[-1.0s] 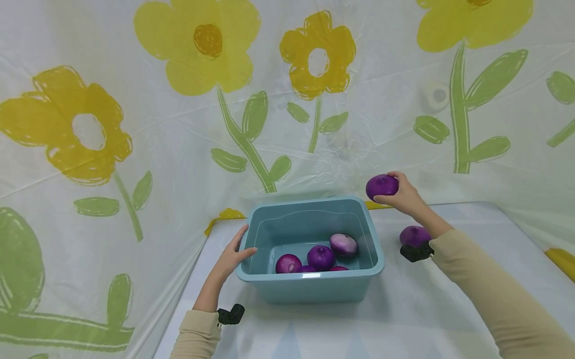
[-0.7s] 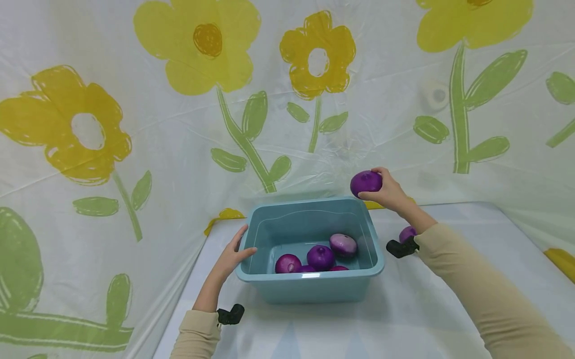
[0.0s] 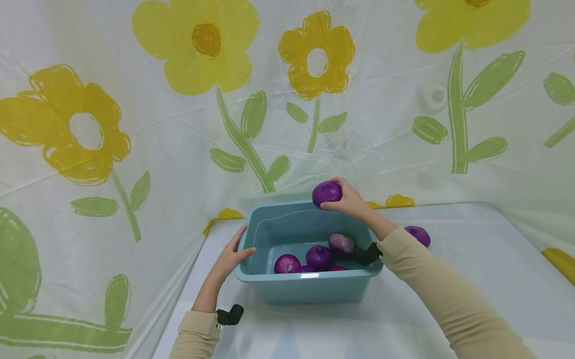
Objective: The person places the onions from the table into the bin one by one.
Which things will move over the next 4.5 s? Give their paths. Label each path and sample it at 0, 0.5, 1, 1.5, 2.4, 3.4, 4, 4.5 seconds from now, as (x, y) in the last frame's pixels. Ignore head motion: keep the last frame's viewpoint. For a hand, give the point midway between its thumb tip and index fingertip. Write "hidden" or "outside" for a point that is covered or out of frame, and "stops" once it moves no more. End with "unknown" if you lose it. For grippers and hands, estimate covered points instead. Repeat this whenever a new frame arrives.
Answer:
purple onion: (327, 194) (315, 208) (274, 246) stops
purple onion: (418, 236) (418, 236) (418, 236) (418, 236) (418, 236) (411, 238) (412, 223) (409, 204)
right hand: (326, 193) (317, 201) (326, 194) (365, 185) (408, 225) (410, 239) (412, 222) (407, 201)

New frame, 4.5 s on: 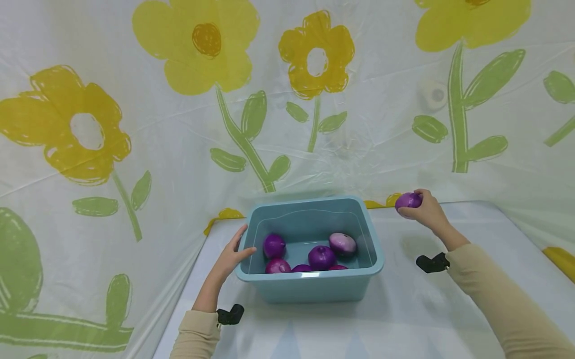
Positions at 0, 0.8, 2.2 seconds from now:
purple onion: (409, 203) (373, 180) (325, 203)
right hand: (408, 201) (373, 177) (323, 202)

